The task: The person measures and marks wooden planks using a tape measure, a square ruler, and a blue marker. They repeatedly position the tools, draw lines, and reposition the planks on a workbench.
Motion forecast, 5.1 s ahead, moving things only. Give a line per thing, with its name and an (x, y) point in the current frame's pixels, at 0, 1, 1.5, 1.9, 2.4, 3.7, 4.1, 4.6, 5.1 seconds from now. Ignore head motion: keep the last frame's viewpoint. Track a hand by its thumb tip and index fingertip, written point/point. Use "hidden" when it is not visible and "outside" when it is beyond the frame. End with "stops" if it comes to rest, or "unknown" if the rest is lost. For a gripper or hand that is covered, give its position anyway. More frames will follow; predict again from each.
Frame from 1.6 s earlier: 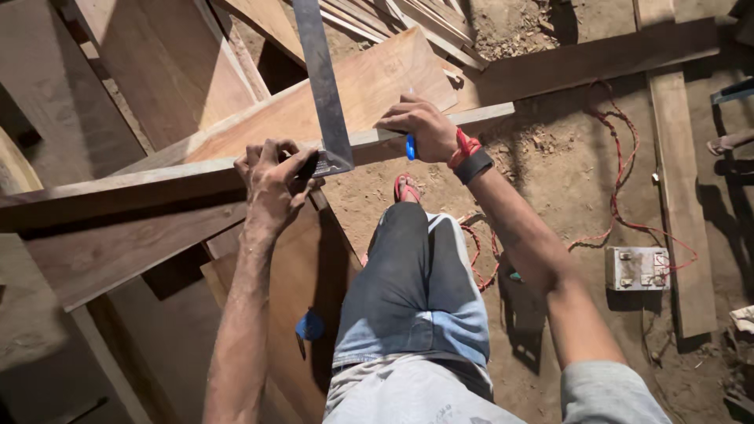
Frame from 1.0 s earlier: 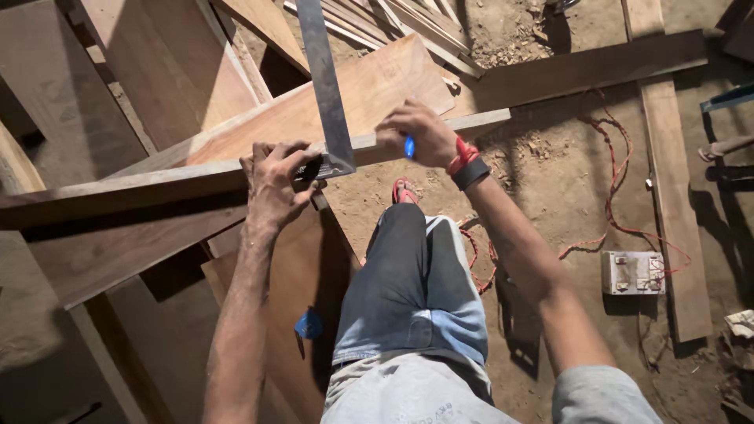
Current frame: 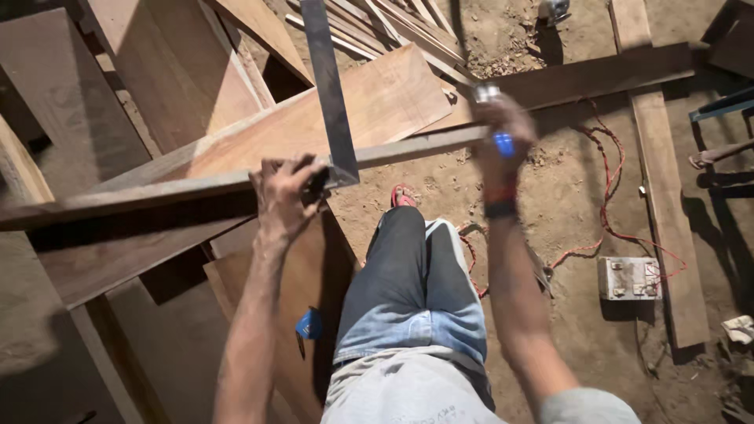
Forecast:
metal try square: (333, 108) (350, 204) (344, 195) (345, 197) (346, 195) (352, 202) (353, 197) (355, 204) (357, 204)
blue marker pen: (503, 143) (495, 196) (516, 235) (530, 257) (526, 252) (387, 216) (406, 261) (373, 165) (402, 245)
reddish-brown plank with pale edges: (224, 191) (256, 223) (259, 222) (256, 224) (250, 230) stops
left hand: (323, 197)/(323, 166) (345, 273)/(348, 247) (346, 268)/(348, 244) (346, 269)/(347, 244) (347, 268)/(347, 246) (351, 269)/(353, 248) (352, 268)/(353, 246) (351, 267)/(353, 252) (355, 273)/(356, 252)
right hand: (497, 119)/(495, 104) (511, 188)/(496, 176) (527, 221)/(510, 212) (543, 243)/(526, 232) (545, 247)/(526, 236) (372, 206)/(372, 200) (392, 256)/(391, 251) (360, 159)/(360, 151) (385, 239)/(383, 234)

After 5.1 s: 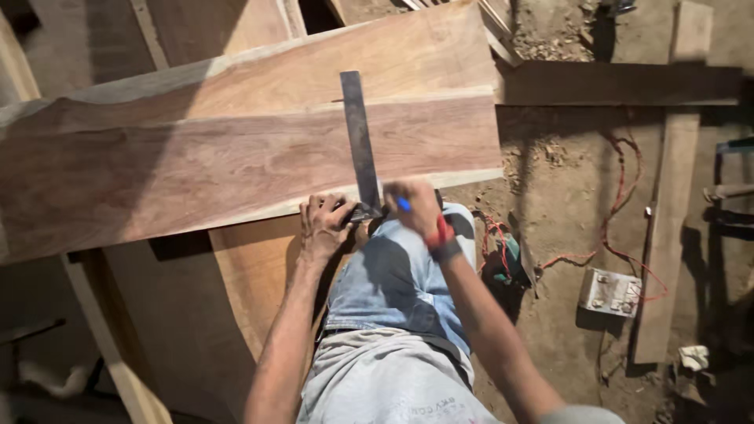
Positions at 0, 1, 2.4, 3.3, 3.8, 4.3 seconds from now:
metal try square: (362, 155) (228, 251) hidden hidden (261, 231) (263, 296)
blue marker pen: (402, 203) (502, 88) (524, 58) (545, 116) (501, 127) (502, 120)
reddish-brown plank with pale edges: (238, 170) (249, 163) (208, 214) stops
light tan wooden plank: (250, 85) (250, 85) (257, 76) (255, 113) (244, 110) (254, 114)
left hand: (352, 225)/(355, 203) (288, 276)/(264, 268) (236, 98)/(232, 91) (276, 185)/(265, 184) (277, 249)/(254, 236) (258, 340)/(256, 314)
right hand: (386, 194)/(384, 189) (489, 90)/(498, 94) (519, 49)/(501, 46) (534, 102)/(523, 114) (489, 118)/(488, 127) (491, 110)/(489, 112)

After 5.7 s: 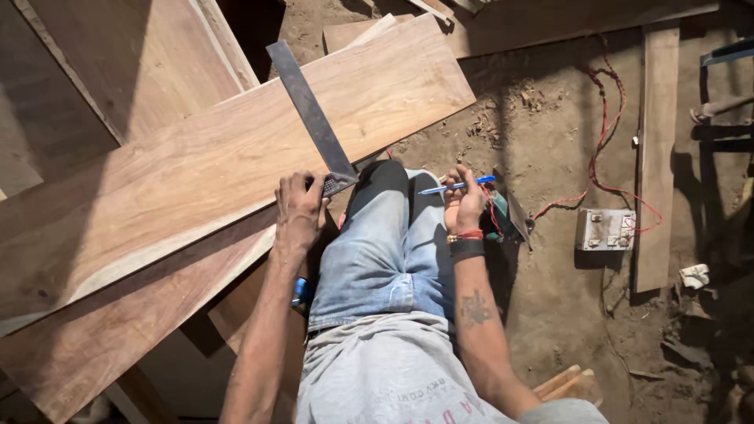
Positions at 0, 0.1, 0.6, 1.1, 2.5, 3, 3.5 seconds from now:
metal try square: (318, 127) (318, 129) (317, 130) (315, 134) (243, 234) (226, 214) (229, 204)
blue marker pen: (457, 185) (456, 185) (427, 155) (368, 158) hidden hidden hidden
left hand: (328, 203)/(324, 177) (329, 203)/(325, 177) (329, 206)/(328, 180) (326, 209)/(325, 185) (287, 295)/(273, 272) (270, 281)/(257, 258) (270, 242)/(241, 229)
right hand: (473, 172)/(460, 169) (474, 172)/(458, 168) (429, 150)/(415, 150) (354, 158)/(356, 150) unknown

